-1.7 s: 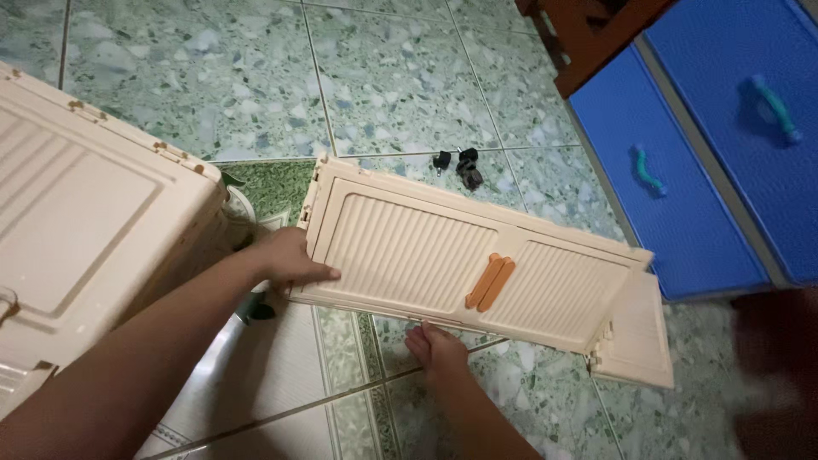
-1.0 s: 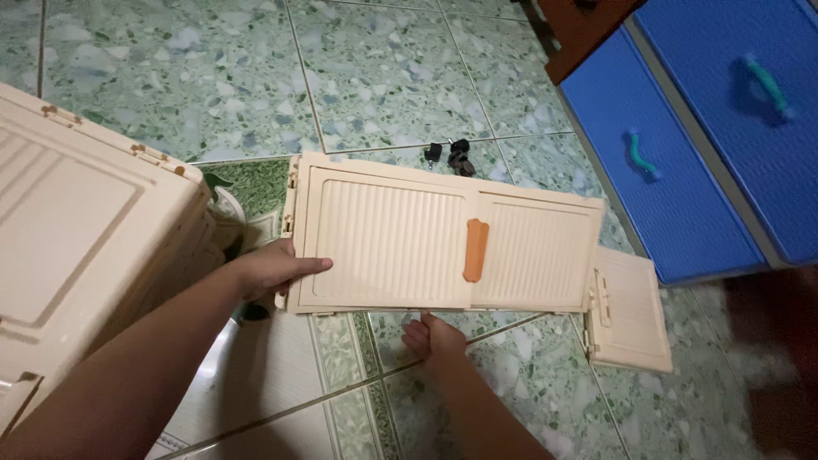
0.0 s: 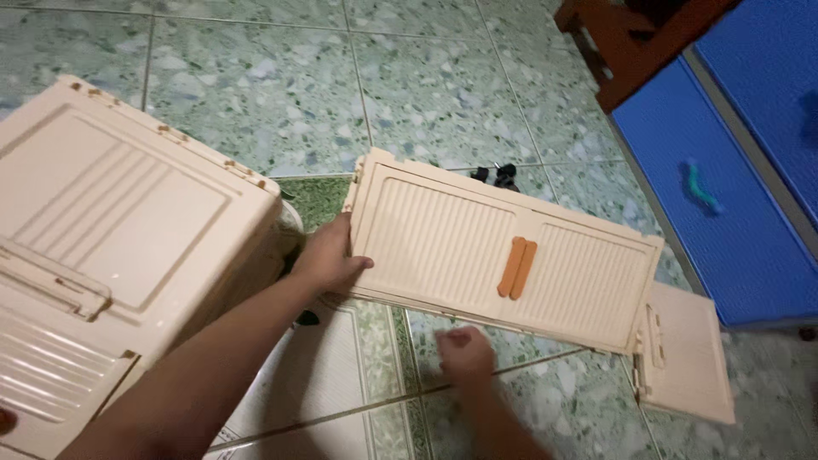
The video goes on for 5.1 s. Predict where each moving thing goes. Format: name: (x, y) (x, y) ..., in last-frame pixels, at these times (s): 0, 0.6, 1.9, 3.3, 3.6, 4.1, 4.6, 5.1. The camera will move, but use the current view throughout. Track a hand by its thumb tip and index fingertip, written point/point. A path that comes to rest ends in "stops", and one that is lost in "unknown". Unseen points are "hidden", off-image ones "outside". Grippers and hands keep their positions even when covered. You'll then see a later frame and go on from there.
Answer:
long cream ribbed door panel with orange handles: (504, 259) (511, 261) (475, 265) (490, 256) (489, 257) (491, 259) (491, 275) (491, 291)
left hand: (369, 263)/(351, 220) (371, 262)/(350, 223) (496, 329)/(506, 305) (615, 289)/(612, 226) (618, 288)/(620, 220) (614, 291)/(619, 227) (602, 297)/(604, 233) (580, 318)/(589, 256)
right hand: (440, 336)/(449, 334) (388, 347)/(382, 299) (663, 399)/(656, 390) (624, 344)/(620, 341) (623, 346)/(619, 340) (621, 346)/(615, 339) (619, 362)/(616, 355) (617, 402)/(628, 395)

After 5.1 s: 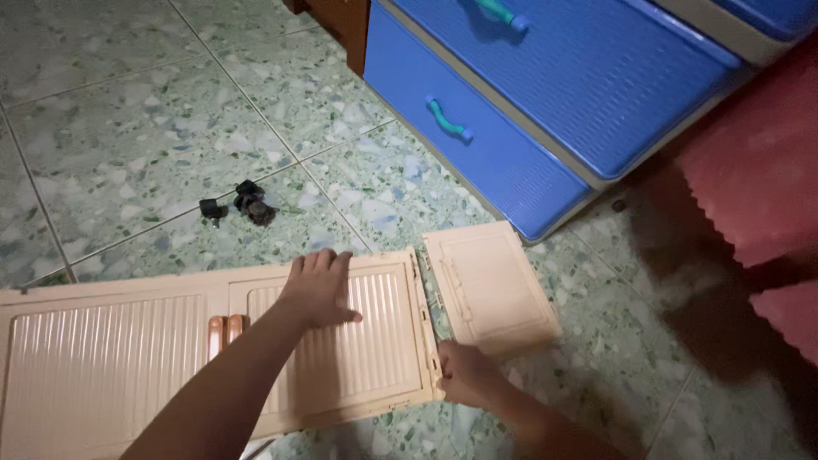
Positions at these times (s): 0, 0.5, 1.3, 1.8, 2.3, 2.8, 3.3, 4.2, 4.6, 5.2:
long cream ribbed door panel with orange handles: (220, 355) (220, 352) (237, 387) (217, 393) (217, 376) (217, 376) (217, 376) (198, 406) (194, 418) (169, 371)
small cream side panel with latch handle: (491, 286) (491, 286) (491, 286) (491, 286) (491, 286) (485, 271) (361, 229) (150, 331) (162, 328) (112, 366)
left hand: (357, 322)/(346, 252) (358, 310)/(343, 261) (376, 346)/(360, 295) (359, 355)/(345, 308) (355, 339)/(339, 294) (359, 330)/(343, 288) (189, 364)/(192, 322) (64, 402)/(50, 400) (60, 403)/(49, 415) (85, 406)/(92, 421)
right hand: (440, 380)/(448, 367) (440, 385)/(448, 374) (449, 437)/(449, 412) (433, 385)/(443, 375) (493, 326)/(539, 283) (525, 281)/(533, 277) (416, 223)/(417, 206) (184, 333)/(205, 304) (195, 335)/(211, 311) (148, 367)/(160, 339)

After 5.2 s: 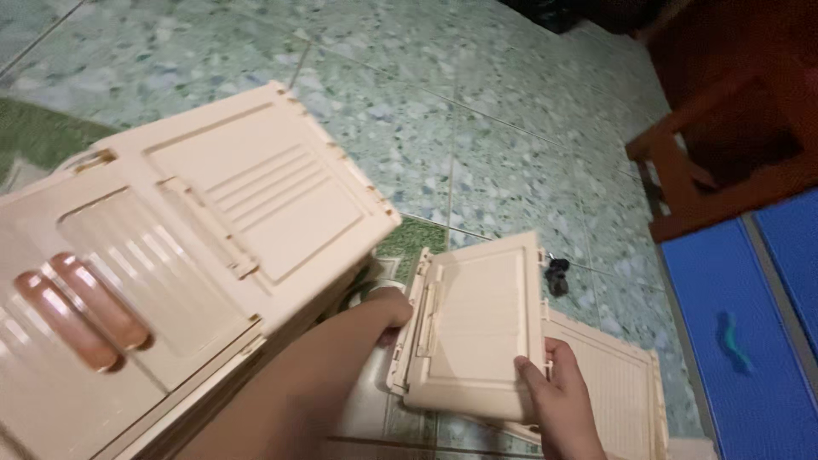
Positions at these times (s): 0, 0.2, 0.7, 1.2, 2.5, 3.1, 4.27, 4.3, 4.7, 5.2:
small cream side panel with latch handle: (476, 327) (469, 328) (467, 336) (455, 339) (426, 320) (418, 317) (414, 322) (414, 322) (433, 327) (533, 339)
left hand: (402, 314)/(402, 327) (407, 315)/(403, 328) (415, 315)/(403, 328) (412, 318)/(395, 332) (405, 316)/(395, 325) (397, 319)/(390, 325) (396, 318)/(388, 325) (396, 319)/(387, 326) (400, 321)/(396, 327) (472, 284)/(487, 213)
right hand: (522, 361)/(529, 348) (528, 362)/(536, 351) (534, 373)/(540, 361) (520, 375)/(529, 365) (493, 348)/(507, 337) (477, 348)/(501, 338) (484, 352)/(502, 344) (484, 352)/(502, 344) (500, 354)/(511, 346) (544, 373)/(554, 354)

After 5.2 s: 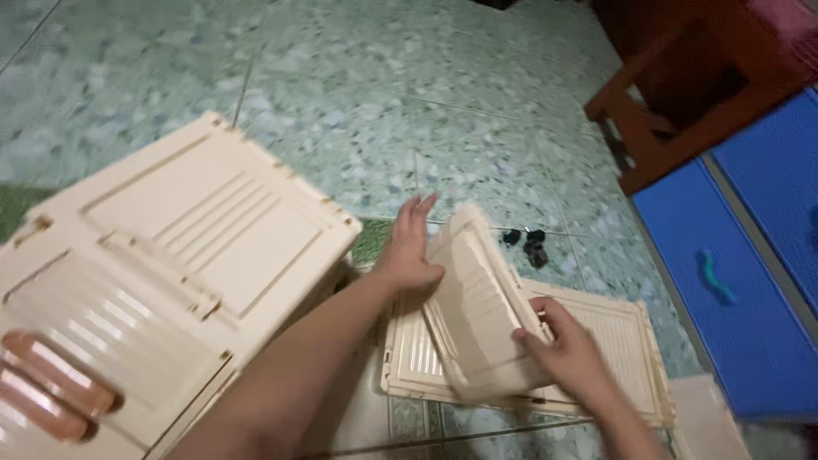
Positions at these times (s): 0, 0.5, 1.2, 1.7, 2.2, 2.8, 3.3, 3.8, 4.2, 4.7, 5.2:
small cream side panel with latch handle: (483, 307) (530, 288) (468, 263) (448, 304) (449, 309) (434, 302) (410, 296) (399, 290) (428, 294) (402, 271) (403, 273)
left hand: (435, 266)/(433, 195) (512, 252)/(501, 250) (416, 257)/(416, 275) (385, 286)/(378, 286) (396, 298)/(385, 297) (387, 300)/(387, 294) (383, 299)/(379, 299) (392, 298)/(386, 303) (393, 291)/(392, 275) (399, 224)/(412, 236) (403, 228)/(395, 179)
right hand: (519, 332)/(526, 313) (554, 261)/(572, 215) (499, 275)/(512, 255) (472, 308)/(483, 295) (479, 319)/(493, 301) (454, 306)/(480, 298) (416, 301)/(442, 286) (402, 292)/(426, 268) (438, 297)/(468, 290) (384, 277)/(399, 259) (395, 281)/(412, 270)

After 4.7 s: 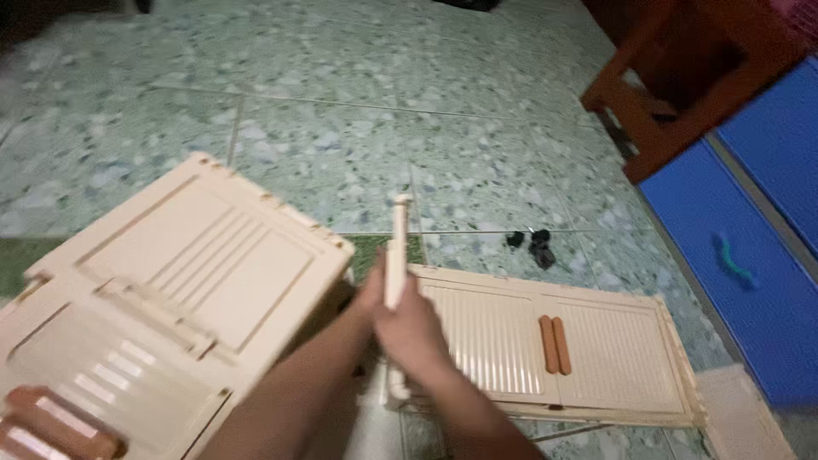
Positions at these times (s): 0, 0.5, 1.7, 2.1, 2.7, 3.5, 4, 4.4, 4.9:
small cream side panel with latch handle: (399, 296) (401, 298) (404, 308) (406, 332) (437, 340) (436, 339) (425, 336) (416, 339) (410, 332)
left hand: (398, 247)/(413, 257) (399, 251)/(389, 203) (409, 254)/(393, 208) (429, 258)/(400, 218) (391, 313)/(393, 306) (401, 313)/(398, 308) (397, 311)/(397, 308) (394, 310)/(385, 316) (398, 299)/(397, 303)
right hand: (380, 304)/(395, 284) (388, 308)/(409, 294) (401, 322)/(389, 312) (406, 323)/(416, 297) (438, 274)/(436, 259) (442, 271)/(443, 257) (428, 269)/(432, 255) (416, 272)/(418, 257) (402, 252)/(414, 237)

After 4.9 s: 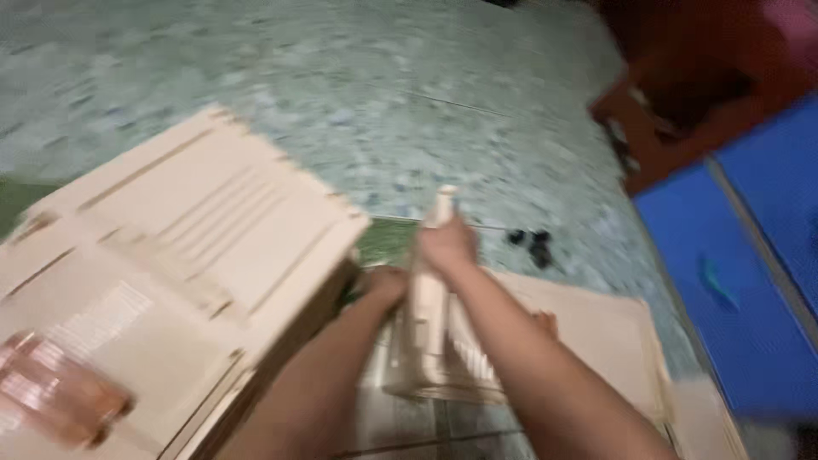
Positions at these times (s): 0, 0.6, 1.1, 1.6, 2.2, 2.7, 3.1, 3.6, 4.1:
small cream side panel with latch handle: (426, 307) (456, 294) (455, 299) (500, 306) (482, 323) (475, 325) (472, 329) (478, 326) (489, 333)
left hand: (408, 273)/(406, 278) (389, 293)/(375, 287) (385, 304)/(371, 299) (404, 290)/(397, 286) (422, 288)/(404, 279) (419, 286)/(409, 278) (415, 285)/(408, 278) (415, 287)/(408, 277) (462, 311)/(466, 277)
right hand: (426, 227)/(437, 213) (403, 271)/(427, 262) (401, 284)/(415, 268) (463, 290)/(488, 269) (504, 314)/(523, 312) (500, 324)/(523, 322) (510, 325)/(519, 330) (515, 318)/(520, 316) (521, 342)/(532, 328)

